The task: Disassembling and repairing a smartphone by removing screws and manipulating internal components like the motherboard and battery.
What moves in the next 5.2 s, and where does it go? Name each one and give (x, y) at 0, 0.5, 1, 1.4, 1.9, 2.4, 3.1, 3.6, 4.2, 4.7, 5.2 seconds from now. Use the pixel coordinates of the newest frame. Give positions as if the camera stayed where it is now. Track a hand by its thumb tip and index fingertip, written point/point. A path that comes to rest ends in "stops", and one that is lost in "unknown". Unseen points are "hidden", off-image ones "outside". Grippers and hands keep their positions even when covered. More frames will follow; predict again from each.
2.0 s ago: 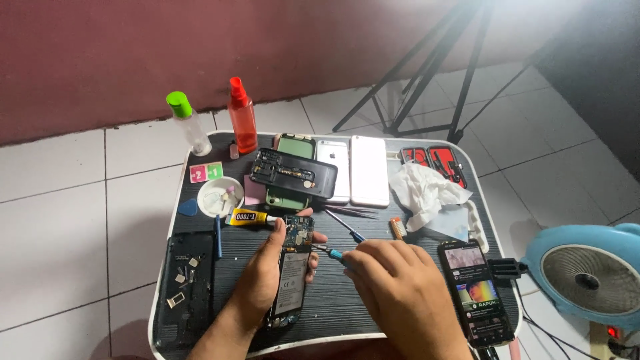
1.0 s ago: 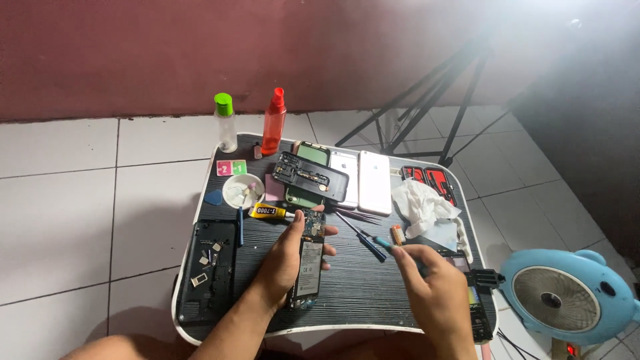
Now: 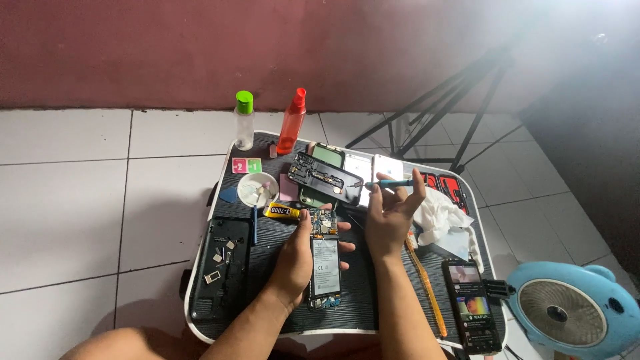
opened smartphone with exposed battery and motherboard: (324, 257) (319, 254) (326, 255) (326, 254) (328, 255) (325, 259) (323, 260) (322, 267) (331, 275) stops
teal-handled screwdriver: (390, 184) (411, 215) (393, 235) (392, 228) (391, 228) (391, 232) (389, 241) (391, 249) (403, 261) (410, 267) (407, 262)
left hand: (303, 213)/(330, 204) (299, 213)/(330, 213) (307, 213)/(344, 217) (310, 213)/(346, 219) (313, 214)/(349, 221) (318, 216)/(347, 231) (318, 218)/(348, 241) (319, 224)/(343, 242) (342, 241)/(346, 228) stops
right hand: (374, 191)/(413, 171) (387, 217)/(447, 208) (371, 240)/(422, 240) (372, 234)/(420, 235) (372, 232)/(418, 233) (389, 233)/(407, 220) (391, 261)/(398, 241) (393, 254)/(401, 269) (403, 275)/(411, 266) (405, 280)/(416, 260) (415, 266)/(420, 283)

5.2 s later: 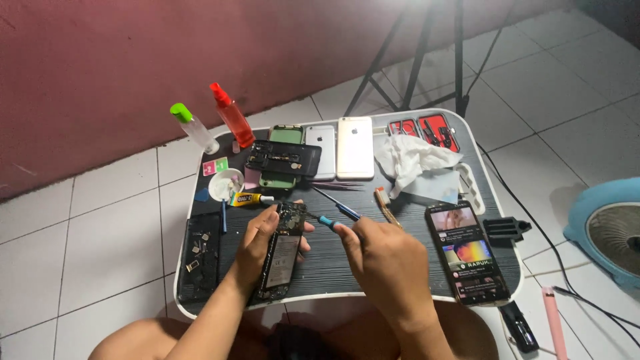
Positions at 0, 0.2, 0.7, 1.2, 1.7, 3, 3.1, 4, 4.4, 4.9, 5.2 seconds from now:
opened smartphone with exposed battery and motherboard: (283, 250) (282, 252) (280, 253) (279, 254) (281, 255) (291, 246) (292, 244) (294, 243) (293, 243) (291, 242) (282, 233)
teal-handled screwdriver: (330, 223) (336, 226) (325, 226) (334, 229) (336, 232) (343, 236) stops
left hand: (275, 215)/(300, 205) (272, 216)/(299, 213) (270, 218)/(300, 207) (271, 219)/(301, 207) (275, 220)/(304, 207) (275, 212)/(301, 201) (273, 210)/(301, 198) (273, 210)/(303, 198) (271, 209)/(300, 195) (267, 209)/(292, 189) (245, 206)/(278, 185)
right hand: (342, 226)/(361, 244) (336, 235)/(351, 234) (338, 230)/(359, 249) (341, 238)/(352, 230) (358, 225)/(362, 261) (442, 243)/(442, 214) (464, 246)/(463, 230) (489, 271)/(493, 235) (496, 297)/(505, 255) (463, 284)/(476, 250) (364, 282)/(371, 285)

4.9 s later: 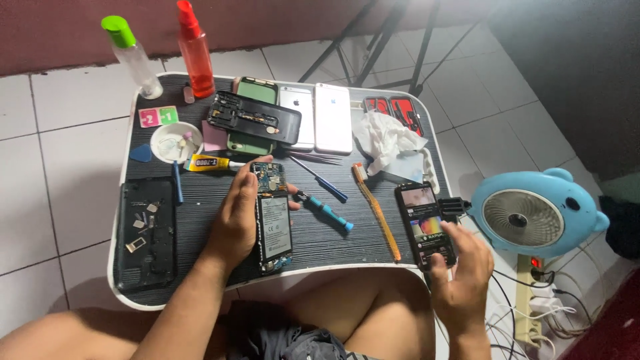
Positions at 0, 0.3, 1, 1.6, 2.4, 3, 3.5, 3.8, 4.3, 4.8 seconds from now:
opened smartphone with exposed battery and motherboard: (273, 217) (262, 207) (271, 210) (267, 213) (277, 214) (276, 204) stops
left hand: (249, 177)/(272, 157) (221, 172)/(256, 151) (231, 210)/(250, 196) (236, 207)/(231, 157) (260, 224)/(245, 168) (265, 235)/(254, 174) (268, 234)/(253, 172) (269, 233)/(252, 172) (271, 230)/(252, 172) (265, 233)/(254, 175)
right hand: (434, 256)/(444, 227) (349, 258)/(359, 261) (304, 249)/(304, 229) (292, 258)/(307, 230) (300, 251)/(316, 214) (291, 241)/(279, 210) (286, 240)/(273, 211) (286, 238)/(274, 211) (288, 240)/(275, 208) (282, 237)/(270, 208)

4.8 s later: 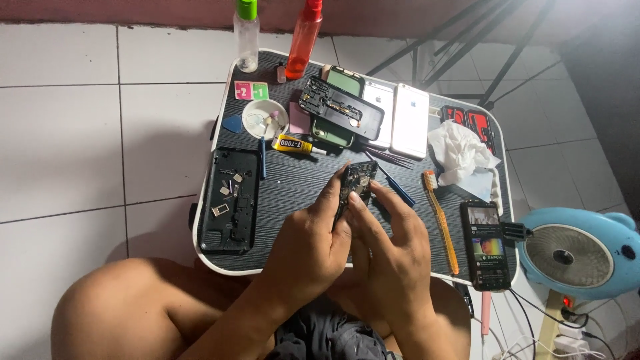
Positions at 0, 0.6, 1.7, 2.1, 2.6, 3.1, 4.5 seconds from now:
opened smartphone with exposed battery and motherboard: (353, 196) (350, 206) (351, 220) (348, 220) (352, 221) (354, 222) (358, 212)
left hand: (342, 224)/(343, 164) (342, 214)/(342, 166) (337, 214)/(351, 187) (333, 212)/(348, 190) (336, 217)/(350, 189) (339, 217)/(354, 191) (346, 227)/(356, 183)
right hand: (350, 230)/(349, 200) (360, 239)/(391, 191) (345, 240)/(349, 221) (341, 239)/(346, 224) (343, 240)/(347, 226) (343, 241)/(347, 227) (341, 250)/(376, 193)

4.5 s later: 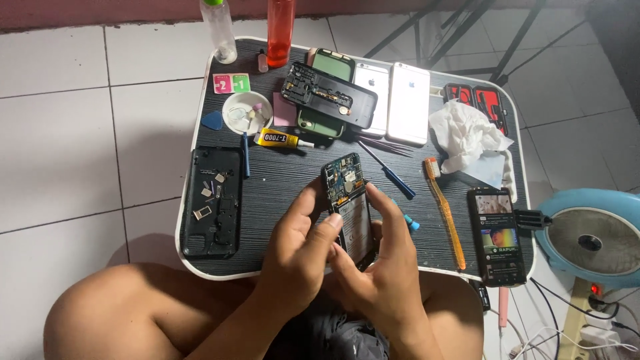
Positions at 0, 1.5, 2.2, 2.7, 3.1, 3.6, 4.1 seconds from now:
opened smartphone with exposed battery and motherboard: (351, 210) (341, 213) (342, 213) (344, 208) (327, 201) (327, 195) (327, 201)
left hand: (336, 227)/(347, 179) (333, 212)/(337, 182) (329, 209)/(340, 184) (333, 206)/(343, 180) (304, 190)/(282, 148) (341, 210)/(339, 174) (343, 220)/(335, 185)
right hand: (335, 251)/(371, 189) (331, 245)/(359, 197) (328, 246)/(361, 197) (327, 239)/(374, 189) (324, 240)/(347, 183) (348, 222)/(357, 194) (340, 229)/(353, 202)

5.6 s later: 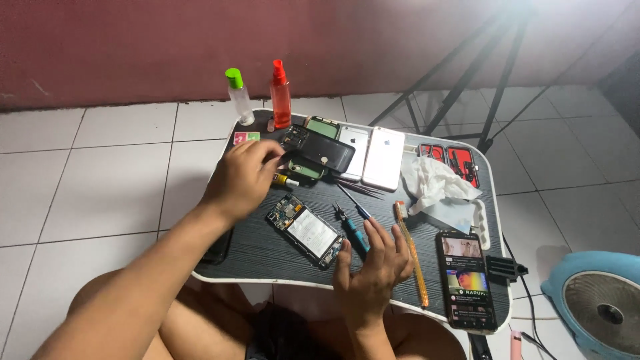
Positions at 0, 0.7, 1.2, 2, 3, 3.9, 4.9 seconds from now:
small black phone speaker cover piece: (282, 153) (225, 231) (300, 240) (315, 253) hidden hidden hidden
left hand: (276, 162)/(280, 156) (219, 248)/(220, 229) (295, 245)/(303, 228) (304, 302)/(304, 256) (302, 258)/(319, 244) (310, 258)/(321, 249) (315, 263)/(324, 243)
right hand: (345, 246)/(365, 225) (356, 257)/(358, 224) (330, 244)/(332, 232) (297, 281)/(327, 247) (306, 267)/(328, 239) (314, 262)/(325, 235) (327, 258)/(330, 236)

